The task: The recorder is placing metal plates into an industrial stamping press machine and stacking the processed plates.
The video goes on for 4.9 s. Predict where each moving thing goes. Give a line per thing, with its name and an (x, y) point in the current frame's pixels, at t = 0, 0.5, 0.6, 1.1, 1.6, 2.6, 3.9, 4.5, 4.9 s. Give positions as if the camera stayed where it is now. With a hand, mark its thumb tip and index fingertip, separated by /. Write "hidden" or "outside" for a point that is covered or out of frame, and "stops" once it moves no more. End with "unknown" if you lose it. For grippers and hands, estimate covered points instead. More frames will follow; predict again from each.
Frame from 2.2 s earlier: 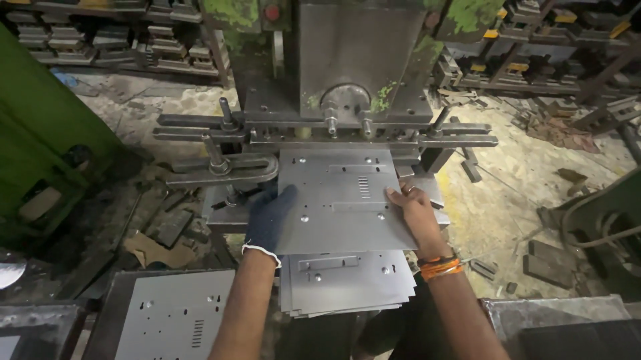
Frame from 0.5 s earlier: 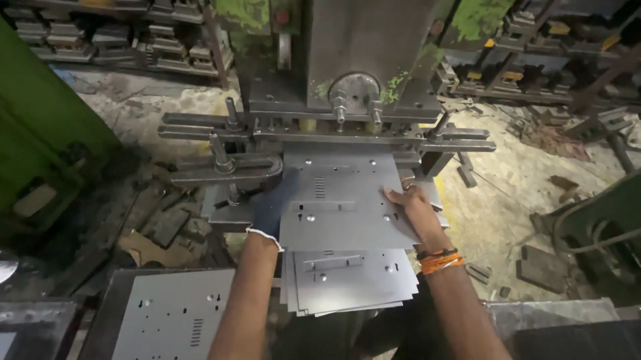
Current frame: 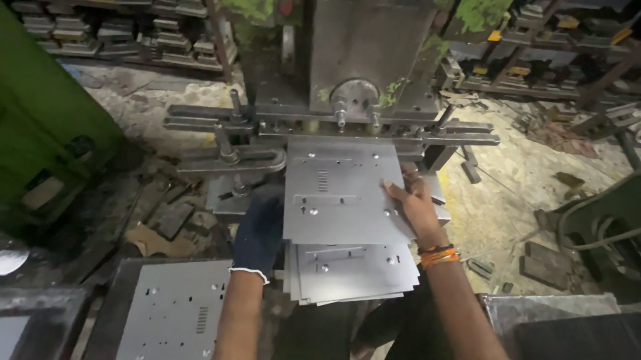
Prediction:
perforated metal plate: (346, 193) (329, 251) stops
perforated metal plate: (178, 310) (178, 310) (178, 310) (172, 326) (168, 322) (349, 188) (329, 236) (345, 221) (350, 191)
left hand: (258, 201)/(268, 196) (169, 263)/(188, 250) (160, 276)/(178, 266) (147, 332)/(132, 344) (123, 332)/(111, 337) (310, 181)/(311, 176) (299, 212)/(307, 198) (309, 220)/(321, 210) (303, 175)/(297, 162)
right hand: (386, 185)/(385, 172) (384, 206)/(391, 191) (341, 221)/(341, 206) (195, 349)/(204, 347) (193, 327)/(194, 311) (395, 188)/(388, 179) (359, 216)/(356, 188) (390, 200)/(403, 187) (394, 189)/(395, 197)

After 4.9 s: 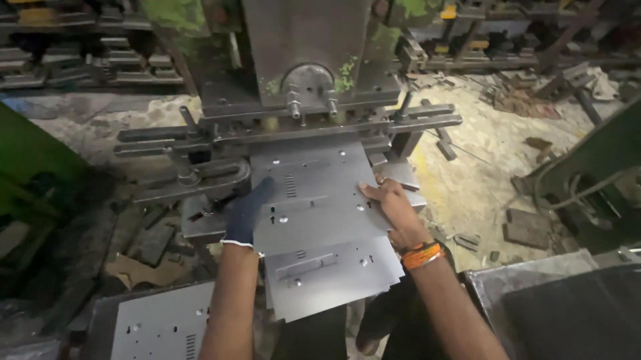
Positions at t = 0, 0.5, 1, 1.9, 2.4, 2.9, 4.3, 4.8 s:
perforated metal plate: (317, 194) (313, 192) (306, 197) (297, 220) (284, 270) stops
perforated metal plate: (163, 325) (163, 325) (163, 325) (163, 325) (163, 325) (147, 359) (304, 195) (304, 196)
left hand: (268, 184)/(262, 171) (263, 183)/(261, 172) (262, 181)/(262, 171) (254, 202)/(254, 194) (148, 322)/(131, 321) (149, 349)/outside (260, 189)/(263, 187) (265, 199)/(270, 190)
right hand: (362, 184)/(365, 192) (360, 184)/(362, 181) (356, 184)/(356, 176) (361, 209)/(355, 196) (209, 331)/(202, 314) outside (349, 178)/(348, 176) (337, 184)/(356, 181)

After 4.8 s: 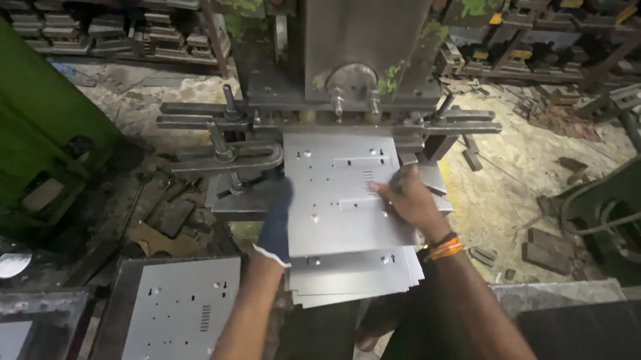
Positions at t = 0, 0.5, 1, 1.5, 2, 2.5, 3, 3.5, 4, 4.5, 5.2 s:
perforated metal plate: (347, 192) (351, 258) (356, 189) (346, 190) (347, 194) (341, 241) stops
perforated metal plate: (183, 309) (183, 309) (183, 309) (183, 309) (183, 309) (183, 309) (167, 338) (182, 313) (344, 219) (345, 192) (344, 226)
left hand: (307, 190)/(310, 181) (316, 259)/(326, 244) (309, 186)/(316, 178) (263, 194)/(271, 189) (238, 226)/(258, 215) (159, 282)/(165, 278) (122, 325)/(110, 330) (152, 322)/(154, 325) (304, 220)/(306, 209) (298, 181)/(302, 179) (297, 221)/(302, 202)
right hand: (377, 185)/(396, 184) (338, 240)/(339, 197) (403, 172)/(401, 171) (393, 174)/(390, 174) (398, 181)/(404, 177) (298, 266)/(293, 245) (197, 352)/(203, 352) (220, 324)/(228, 295) (391, 209)/(390, 209) (386, 180)/(400, 195) (369, 201)/(375, 190)

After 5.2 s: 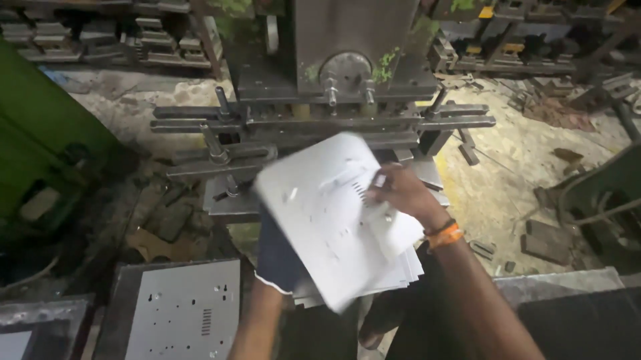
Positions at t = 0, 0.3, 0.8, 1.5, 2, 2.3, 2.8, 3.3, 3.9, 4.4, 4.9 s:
perforated metal plate: (339, 218) (348, 250) (349, 182) (342, 180) (344, 196) (346, 262) stops
perforated metal plate: (184, 311) (184, 311) (184, 311) (184, 311) (184, 311) (184, 311) (168, 322) (231, 272) (340, 180) (337, 182) (338, 188)
left hand: (293, 215)/(297, 196) (307, 245)/(318, 232) (312, 226)/(312, 194) (259, 192)/(268, 185) (221, 227)/(230, 220) (148, 289)/(146, 286) (144, 326)/(121, 346) (193, 305)/(197, 294) (296, 179)/(299, 173) (291, 177)/(295, 175) (277, 183)/(301, 175)
right hand: (365, 193)/(370, 182) (328, 231)/(331, 191) (396, 172)/(396, 184) (387, 164)/(393, 176) (389, 178)/(388, 170) (281, 250)/(272, 238) (178, 346)/(179, 333) (284, 286)/(286, 259) (389, 173)/(384, 170) (383, 173)/(382, 180) (374, 179)/(392, 171)

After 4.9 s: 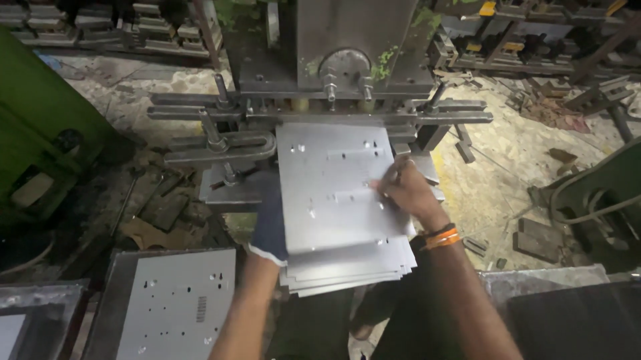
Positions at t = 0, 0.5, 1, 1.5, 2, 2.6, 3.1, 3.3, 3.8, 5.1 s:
perforated metal plate: (339, 187) (347, 235) (350, 179) (339, 180) (347, 182) (341, 219) stops
perforated metal plate: (180, 304) (180, 304) (180, 304) (180, 304) (180, 304) (180, 304) (162, 315) (165, 303) (312, 244) (341, 201)
left hand: (279, 179)/(303, 173) (313, 240)/(323, 224) (308, 176)/(312, 171) (265, 170)/(275, 168) (235, 206)/(244, 197) (164, 282)/(140, 292) (146, 289)/(130, 320) (146, 292)/(135, 316) (271, 256)/(274, 231) (310, 194)/(306, 173)
right hand: (375, 179)/(393, 170) (331, 225)/(337, 175) (394, 170)/(389, 168) (383, 167)/(382, 171) (389, 171)/(388, 175) (203, 330)/(205, 318) (178, 328)/(187, 311) (192, 310)/(194, 290) (362, 225)/(360, 209) (368, 177)/(380, 174)

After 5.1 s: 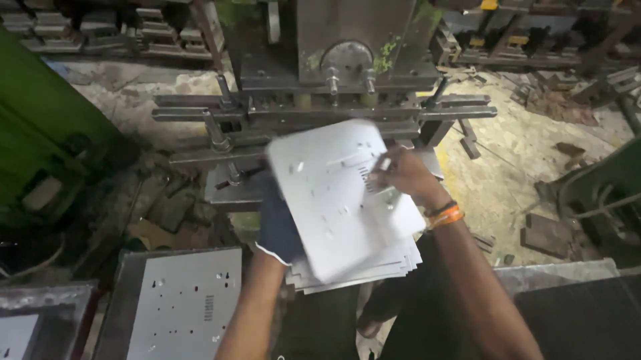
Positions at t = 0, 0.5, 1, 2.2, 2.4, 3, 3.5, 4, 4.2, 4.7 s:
perforated metal plate: (344, 196) (362, 208) (348, 169) (343, 220) stops
perforated metal plate: (186, 304) (186, 304) (186, 304) (186, 304) (186, 304) (175, 316) (177, 302) (168, 287) (159, 300) (274, 265)
left hand: (312, 190)/(308, 169) (325, 221)/(333, 206) (303, 170)/(307, 166) (224, 196)/(228, 193) (175, 241)/(169, 240) (146, 303)/(121, 312) (156, 315)/(136, 322) (147, 303)/(143, 313) (141, 325)/(123, 318) (244, 268)/(247, 247)
right hand: (371, 172)/(383, 169) (369, 197)/(379, 160) (395, 161)/(393, 159) (346, 190)/(345, 171) (221, 284)/(219, 262) (230, 300)/(226, 297) (221, 290)/(220, 289) (207, 313)/(210, 299) (213, 309)/(216, 290) (344, 245)/(359, 230)

